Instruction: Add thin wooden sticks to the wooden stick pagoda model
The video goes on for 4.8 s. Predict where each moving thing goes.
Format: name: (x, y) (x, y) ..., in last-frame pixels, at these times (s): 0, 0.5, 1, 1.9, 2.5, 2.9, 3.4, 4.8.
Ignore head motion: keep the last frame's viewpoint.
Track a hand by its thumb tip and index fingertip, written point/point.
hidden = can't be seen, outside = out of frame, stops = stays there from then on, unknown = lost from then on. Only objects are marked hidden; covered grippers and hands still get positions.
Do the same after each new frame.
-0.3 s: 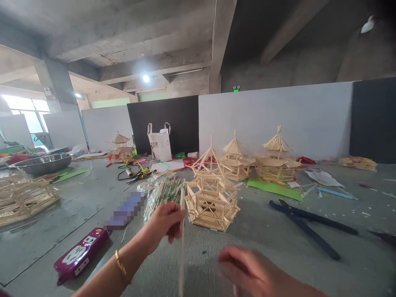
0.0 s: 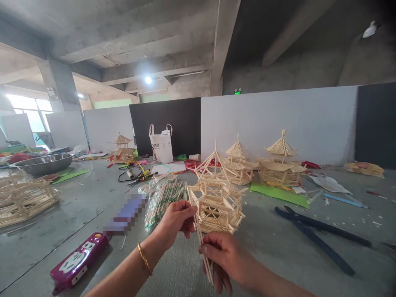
thin wooden stick: (200, 237) (211, 258) (219, 247) (207, 232) (182, 239) (188, 238) (189, 229) (189, 254)
wooden stick pagoda with open roof frame: (217, 196) (217, 196) (217, 196) (217, 196) (217, 196) (216, 200) (223, 205) (222, 208)
left hand: (198, 206)/(193, 214) (204, 215)/(201, 227) (201, 220)/(205, 230) (192, 216)/(194, 219) (181, 203)/(183, 217) (185, 202)/(187, 214) (187, 203)/(191, 210) (189, 219)/(194, 229)
right hand: (197, 245)/(202, 258) (210, 275)/(217, 285) (242, 255)/(248, 276) (296, 227)/(292, 216) (253, 195)/(252, 192) (235, 206)/(232, 205) (251, 227)/(245, 223) (258, 232)/(246, 215)

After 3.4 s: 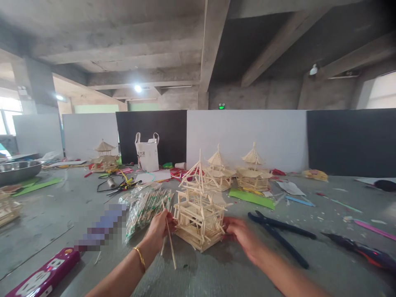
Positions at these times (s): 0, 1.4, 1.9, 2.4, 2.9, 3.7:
thin wooden stick: (170, 235) (167, 260) (170, 251) (156, 246) (161, 239) (165, 239)
wooden stick pagoda with open roof frame: (200, 209) (198, 212) (201, 210) (197, 219) (197, 216) (200, 214)
left hand: (169, 210)/(172, 216) (169, 226)/(173, 235) (172, 226)/(177, 233) (163, 224)/(166, 234) (171, 209)/(169, 220) (172, 210)/(173, 220)
right hand: (224, 228)/(219, 225) (229, 233)/(221, 218) (228, 222)/(223, 212) (227, 250)/(221, 233) (224, 270)/(220, 247) (230, 254)/(225, 236)

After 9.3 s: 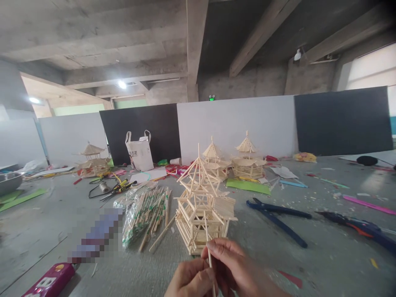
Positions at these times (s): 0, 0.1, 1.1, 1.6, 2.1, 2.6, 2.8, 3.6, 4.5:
thin wooden stick: (210, 256) (210, 257) (211, 261) (210, 257) (259, 247) (248, 236) (245, 240) (253, 255) (244, 255)
right hand: (207, 240)/(203, 255) (206, 239)/(203, 256) (210, 235)/(201, 242) (209, 234)/(200, 239) (255, 227)/(246, 243) (239, 217)/(239, 218) (238, 222)/(238, 221) (247, 248)/(244, 266) (227, 231)/(236, 258)

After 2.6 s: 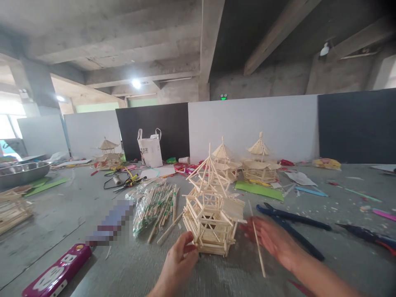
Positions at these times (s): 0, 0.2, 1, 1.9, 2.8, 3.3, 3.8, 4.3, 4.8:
thin wooden stick: (257, 239) (253, 243) (261, 258) (251, 257) (249, 251) (247, 249) (250, 252) (249, 251) (252, 255)
right hand: (247, 219)/(247, 220) (247, 224)/(247, 223) (255, 251)/(251, 268) (235, 232)/(243, 259) (238, 230)/(246, 258) (236, 231)/(244, 255) (235, 232)/(241, 251) stops

